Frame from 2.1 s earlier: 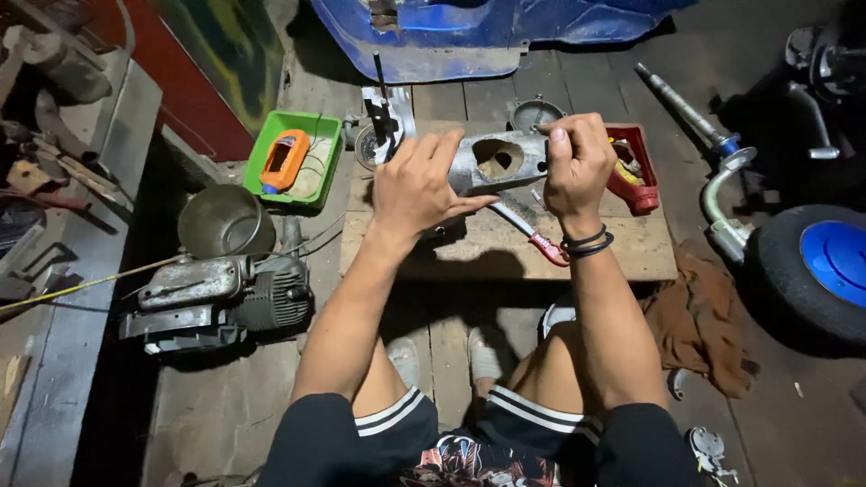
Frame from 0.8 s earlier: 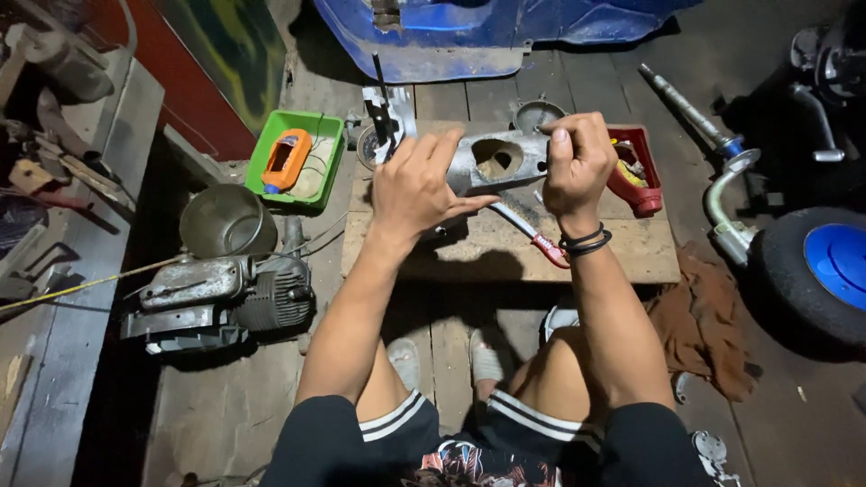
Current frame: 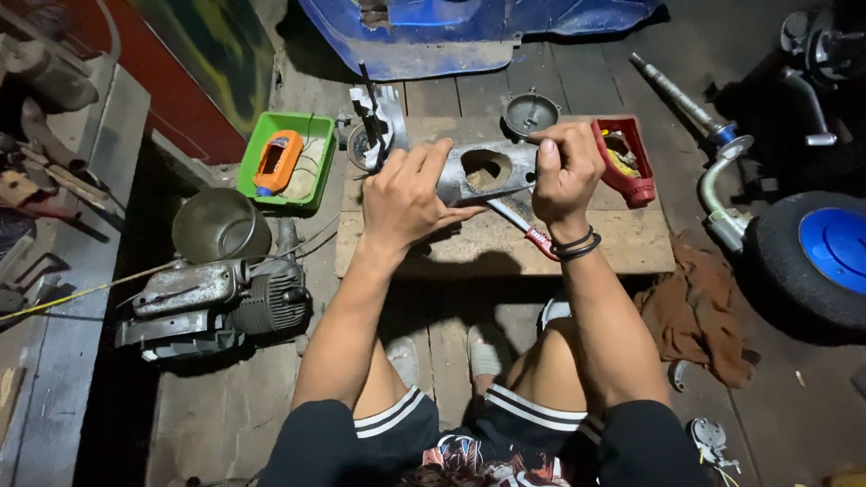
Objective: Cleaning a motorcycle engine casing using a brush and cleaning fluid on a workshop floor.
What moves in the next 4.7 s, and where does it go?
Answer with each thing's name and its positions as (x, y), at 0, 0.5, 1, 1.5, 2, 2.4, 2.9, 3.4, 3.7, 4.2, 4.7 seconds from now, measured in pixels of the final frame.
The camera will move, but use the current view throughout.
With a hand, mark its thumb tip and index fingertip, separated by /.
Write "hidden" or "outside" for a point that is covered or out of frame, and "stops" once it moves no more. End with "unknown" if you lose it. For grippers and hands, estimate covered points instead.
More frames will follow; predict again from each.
right hand: (549, 140)/(531, 141) (546, 139)/(532, 142) (531, 141)/(558, 85) (585, 57)/outside (555, 108)/(631, 37) (561, 117)/(634, 51) (559, 131)/(605, 74) (567, 129)/(580, 93) (583, 124)/(584, 99) (568, 135)/(566, 116) (605, 121)/(599, 105)

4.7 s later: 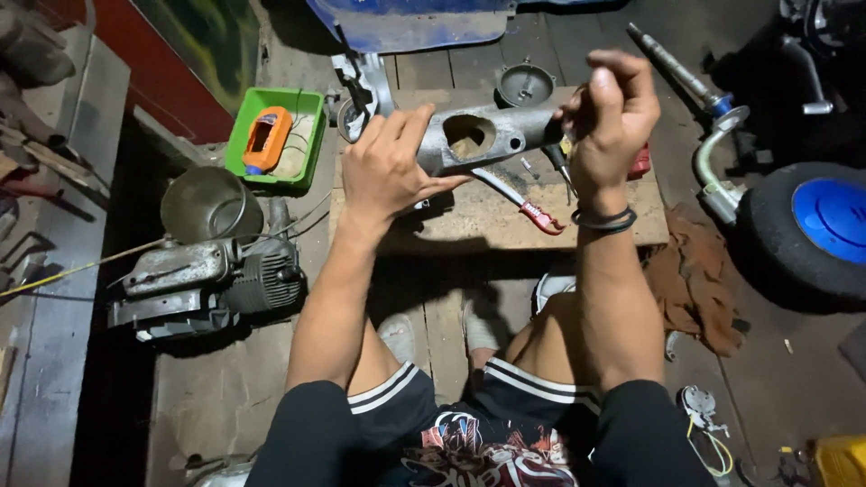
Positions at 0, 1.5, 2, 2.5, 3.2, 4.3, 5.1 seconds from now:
silver engine casing: (437, 141) (422, 158) (422, 145) (397, 158) (408, 143) (419, 141) (427, 140)
red-handled wire brush: (520, 202) (520, 202) (520, 202) (520, 202) (520, 202) (518, 196) (512, 94)
left hand: (479, 174)/(427, 103) (452, 203)/(414, 126) (461, 182)/(419, 111) (431, 199)/(396, 126) (447, 178)/(408, 108) (460, 178)/(416, 103) (464, 177)/(417, 103)
right hand: (601, 73)/(595, 57) (583, 151)/(592, 119) (593, 174)/(598, 187) outside (572, 136)/(596, 103) (538, 211)/(551, 205) (588, 128)/(583, 89)

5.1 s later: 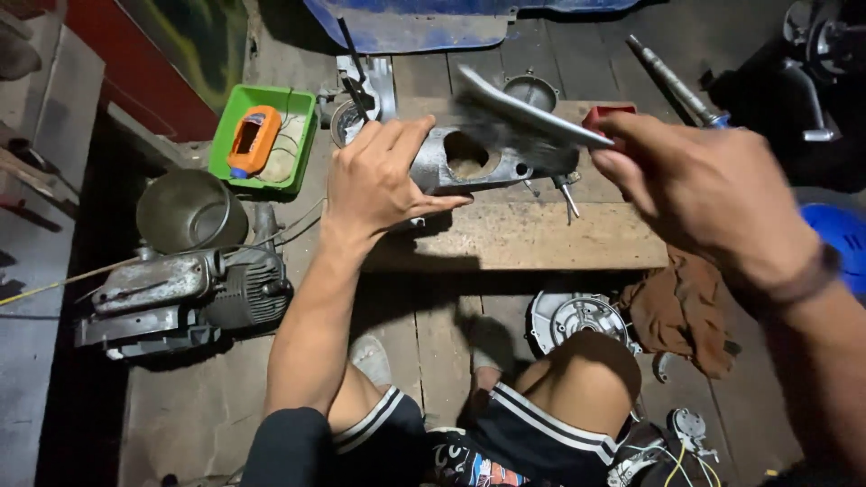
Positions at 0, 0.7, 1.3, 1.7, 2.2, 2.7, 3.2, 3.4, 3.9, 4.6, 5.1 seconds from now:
red-handled wire brush: (544, 122) (523, 120) (536, 115) (512, 115) (525, 121) (500, 122) (508, 122) (597, 134) (593, 132) (485, 126) (503, 128)
left hand: (475, 197)/(427, 117) (474, 193)/(423, 121) (473, 196)/(412, 122) (477, 205)/(416, 110) (483, 199)/(404, 124) (475, 191)/(388, 114) (471, 193)/(389, 117) (476, 195)/(394, 117) (479, 196)/(395, 116) (475, 191)/(391, 112) (482, 192)/(396, 100)
right hand: (608, 152)/(604, 112) (583, 138)/(585, 109) (610, 132)/(611, 99) (576, 129)/(592, 98) (593, 134)/(597, 109) (572, 124)/(583, 101) (576, 128)/(589, 102) (666, 135)/(681, 120) (665, 129)/(683, 123) (554, 119)/(571, 107) (563, 121)/(586, 111)

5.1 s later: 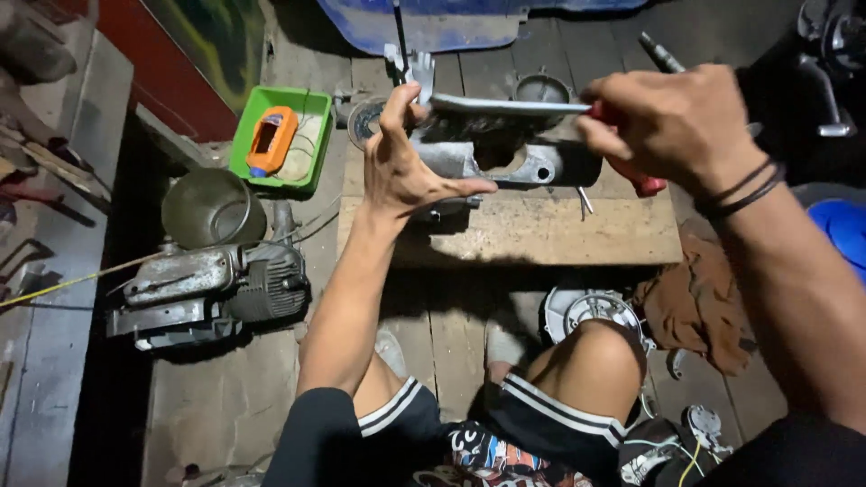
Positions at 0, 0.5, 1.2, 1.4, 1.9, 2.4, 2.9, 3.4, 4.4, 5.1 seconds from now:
silver engine casing: (455, 160) (451, 160) (441, 156) (443, 158) (445, 160) (449, 151) (446, 143) stops
red-handled wire brush: (521, 110) (526, 112) (552, 120) (546, 120) (516, 114) (568, 113) (660, 229) (616, 151) (551, 116) (595, 115)
left hand: (498, 181)/(412, 90) (493, 182)/(403, 86) (484, 188)/(395, 92) (487, 187)/(399, 94) (488, 184)/(399, 91) (485, 185)/(402, 84) (485, 175)/(431, 91) (490, 175)/(431, 123) stops
right hand: (578, 108)/(602, 98) (580, 115)/(605, 96) (613, 123)/(632, 99) (598, 132)/(613, 101) (574, 110)/(596, 104) (621, 117)/(652, 104) (677, 262)/(695, 255) (700, 210)/(681, 158) (632, 169)/(613, 113) (687, 172)/(660, 116)

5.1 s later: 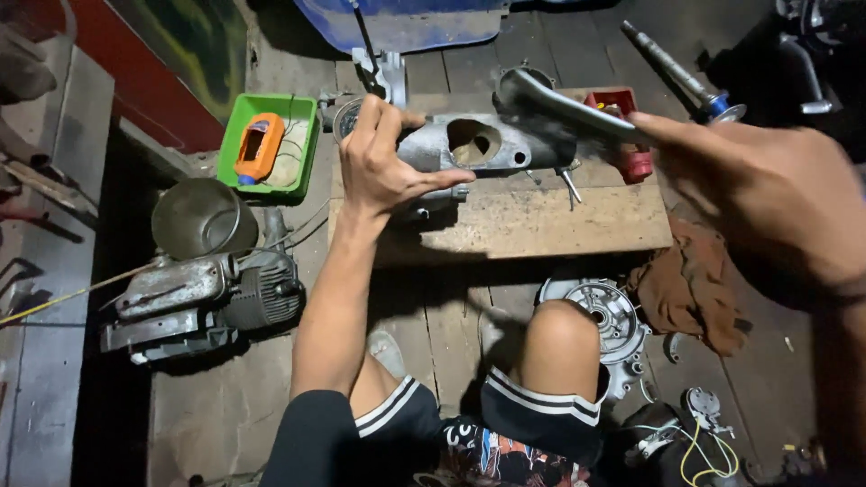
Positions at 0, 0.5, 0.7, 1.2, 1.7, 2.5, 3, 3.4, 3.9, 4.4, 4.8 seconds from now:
red-handled wire brush: (582, 114) (504, 105) (585, 141) (515, 102) (489, 95) (533, 119) (519, 100) (575, 123) (625, 154) (593, 132) (707, 108)
right hand: (674, 168)/(645, 113) (585, 140)/(555, 99) (671, 190)/(639, 143) (584, 147)/(568, 100) (564, 131)/(540, 88) (608, 159)/(583, 119) (595, 143)/(571, 101) (647, 177)/(624, 125) (722, 206)/(689, 152) (670, 192)/(648, 134) (770, 180)/(780, 129)

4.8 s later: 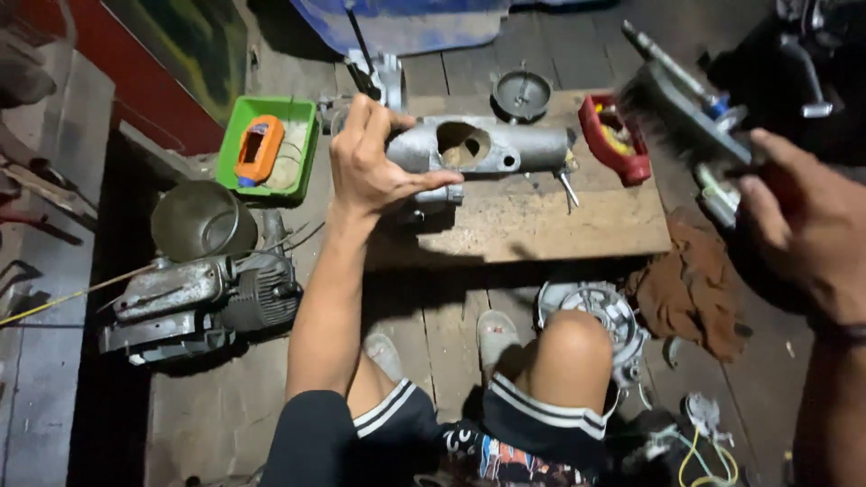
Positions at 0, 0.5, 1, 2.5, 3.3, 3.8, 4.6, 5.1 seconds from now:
red-handled wire brush: (694, 111) (560, 136) (626, 164) (791, 113) (618, 156) (573, 149) (532, 130) (551, 139)
right hand: (757, 181)/(765, 131) (627, 167)/(628, 128) (681, 187)/(678, 149) (838, 177)/(836, 148) (682, 172)/(684, 148) (624, 182)/(633, 150) (585, 156)/(597, 126) (604, 167)/(601, 130)

